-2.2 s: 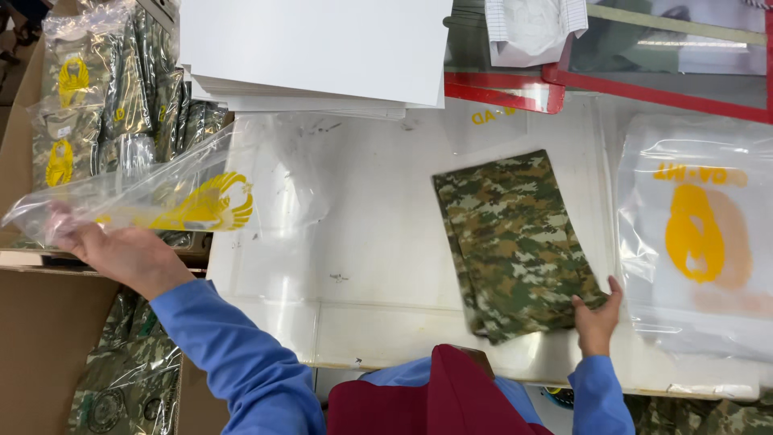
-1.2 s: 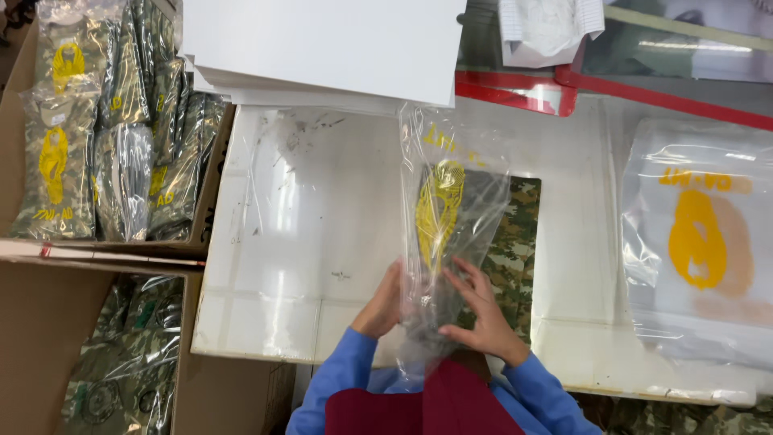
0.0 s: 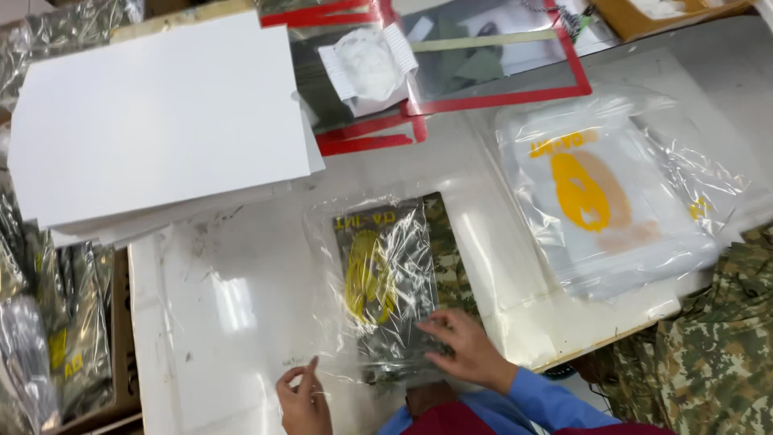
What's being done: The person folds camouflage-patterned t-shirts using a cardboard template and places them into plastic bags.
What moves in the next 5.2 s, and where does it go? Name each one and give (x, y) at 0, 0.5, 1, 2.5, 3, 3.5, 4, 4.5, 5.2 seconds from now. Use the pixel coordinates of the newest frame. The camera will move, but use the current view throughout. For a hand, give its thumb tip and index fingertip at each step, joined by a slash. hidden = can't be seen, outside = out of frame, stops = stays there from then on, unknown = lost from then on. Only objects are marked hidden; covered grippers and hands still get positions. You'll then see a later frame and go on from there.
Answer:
folded camouflage t-shirt: (405, 288) (405, 288) (405, 288) (405, 288) (405, 288) (405, 298) (422, 292) (395, 306) (400, 309)
clear plastic bag with yellow logo: (377, 278) (396, 269) (346, 212) (363, 202) (365, 205) (343, 216) (343, 210) (328, 223) (369, 217)
left hand: (314, 387)/(316, 362) (358, 355)/(365, 336) (244, 262)/(238, 237) (320, 244)/(310, 235) (320, 245)/(314, 241) (336, 297)/(327, 291) (352, 243)/(346, 230) (382, 218)/(381, 204) (338, 291)/(333, 268)
right hand: (427, 363)/(419, 328) (431, 319)/(431, 306) (441, 199)/(425, 175) (415, 203)/(416, 186) (417, 205)/(418, 192) (421, 225)/(433, 215) (461, 227)/(471, 220) (409, 240)/(404, 220) (439, 255)/(440, 258)

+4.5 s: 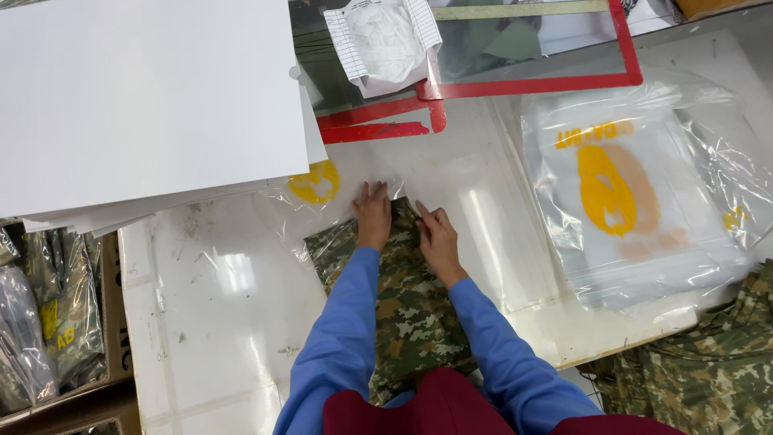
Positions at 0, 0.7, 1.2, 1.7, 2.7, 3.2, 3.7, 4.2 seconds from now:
folded camouflage t-shirt: (399, 296) (404, 296) (420, 291) (405, 253) (86, 362) (92, 362) stops
clear plastic bag with yellow logo: (332, 193) (377, 191) (417, 276) (402, 234) (96, 361) stops
left hand: (391, 196)/(391, 180) (338, 269)/(335, 246) (377, 419)/(377, 385) (349, 355)/(339, 323) outside (326, 407)/(305, 366) (380, 397)/(374, 357) (478, 411)/(477, 381)
right hand: (419, 224)/(415, 202) (449, 240)/(449, 244) (503, 380)/(505, 383) (490, 311)/(489, 280) outside (333, 434)/(331, 411) (555, 412)/(553, 395) outside

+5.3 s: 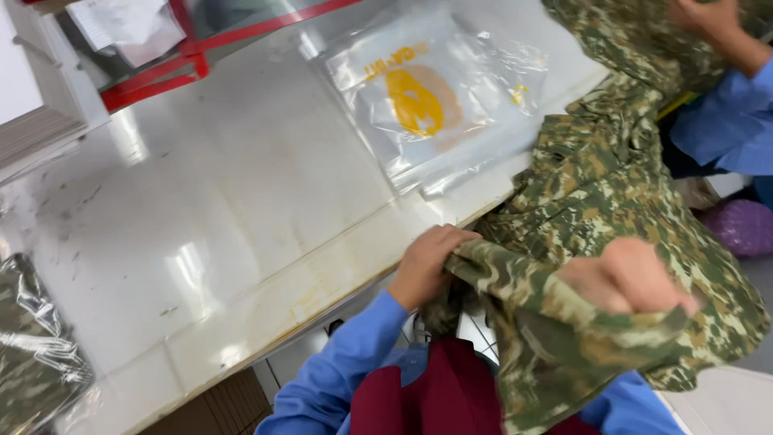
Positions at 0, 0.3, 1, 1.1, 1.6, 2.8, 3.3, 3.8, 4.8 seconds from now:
camouflage t-shirt: (556, 320) (378, 219) (250, 281) (255, 276) (279, 247) (310, 235) (320, 231) (326, 233) (329, 253)
green thread snips with braided cord: hidden hidden hidden hidden hidden outside (313, 147) (301, 141) hidden
left hand: (467, 260)/(474, 242) (165, 256)/(178, 246) (176, 265)/(189, 263) (177, 261)/(191, 255) (217, 199)/(229, 202) (252, 150)/(250, 151) (270, 121)/(270, 129) (280, 121)/(280, 129) (214, 398)/(205, 403)
right hand: (611, 327)/(588, 330) (554, 174)/(496, 183) (158, 246)/(165, 230) (181, 220)/(199, 205) (221, 197)/(214, 194) outside (287, 137)/(289, 139) (279, 136)/(285, 142) unknown

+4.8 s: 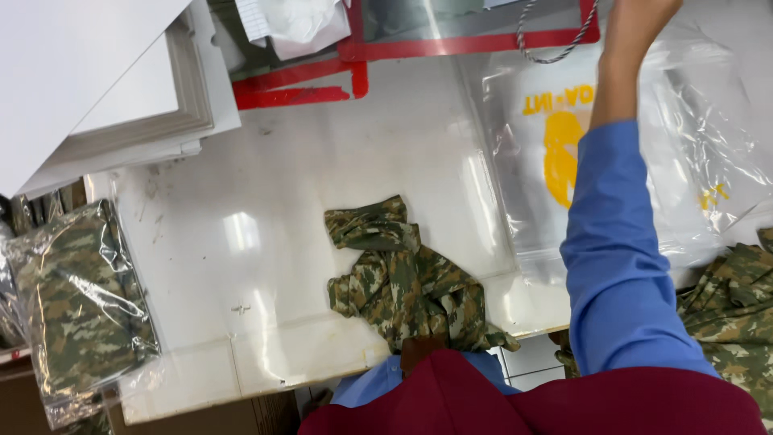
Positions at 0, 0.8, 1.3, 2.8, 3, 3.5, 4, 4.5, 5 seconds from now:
camouflage t-shirt: (405, 278) (375, 332) (328, 424) (292, 240) (298, 238) (308, 254) (313, 237) (249, 248) (186, 301)
white cardboard template sheet: (66, 66) (66, 66) (66, 66) (66, 66) (66, 66) (66, 66) (66, 66) (66, 66) (117, 107)
left hand: (265, 402)/(255, 401) (199, 410)/(203, 425) outside (276, 250)/(239, 237) (285, 278)/(253, 261) (264, 240)/(233, 223) (239, 152)/(216, 140) (207, 213)/(157, 206) (148, 319)/(109, 302)

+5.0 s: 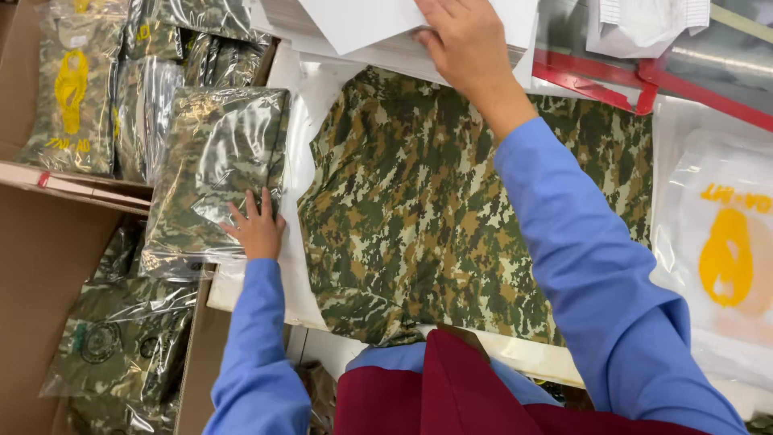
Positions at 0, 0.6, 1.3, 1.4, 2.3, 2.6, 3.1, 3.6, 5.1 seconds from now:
camouflage t-shirt: (465, 211) (465, 211) (465, 211) (465, 211) (465, 211) (490, 213) (509, 231) (520, 194) (515, 202)
white cardboard template sheet: (368, 18) (441, 205) (395, 204) (392, 201) (385, 199) (391, 197) stops
left hand: (283, 216)/(266, 184) (372, 256)/(366, 234) (292, 233)/(300, 229) (297, 230)/(297, 230) (299, 272)/(264, 273) (331, 317)/(317, 334) (352, 239)/(362, 251) (371, 185)/(368, 181) (415, 167)/(402, 164)
right hand: (417, 35)/outside (417, 309)/(420, 285) (460, 214)/(489, 192) (453, 214)/(482, 192) (442, 215)/(440, 195) (406, 250)/(409, 217) (409, 250)/(406, 218) (491, 311)/(493, 269) (628, 161)/(639, 128)

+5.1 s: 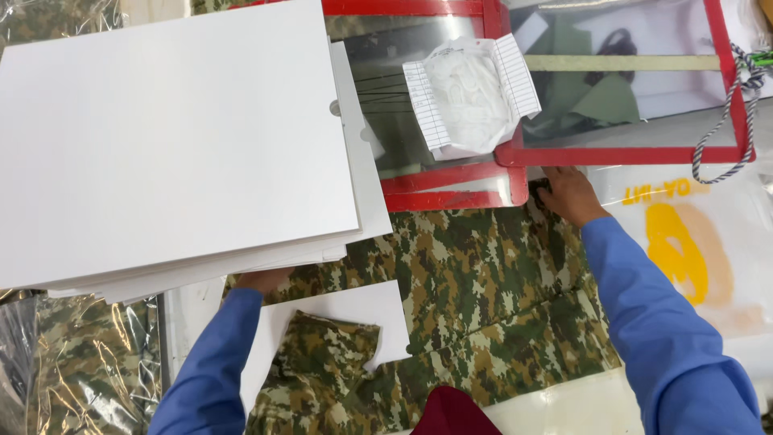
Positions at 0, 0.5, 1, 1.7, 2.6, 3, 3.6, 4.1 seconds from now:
camouflage t-shirt: (441, 308) (432, 318) (398, 350) (470, 331) (466, 331) (456, 323) (461, 326) (474, 320)
left hand: (330, 296)/(317, 296) (264, 275)/(259, 282) (295, 403)/(283, 406) (329, 371)/(324, 366) (331, 350)/(317, 353) (326, 349)/(318, 348) (318, 358)/(316, 360) (319, 357)/(313, 360)
right hand: (537, 194)/(533, 160) (564, 225)/(563, 220) (537, 310)/(558, 283) (361, 406)/(318, 372) (356, 409)/(335, 379) (410, 289)/(392, 261) (472, 106)/(489, 101) (313, 376)/(308, 382)

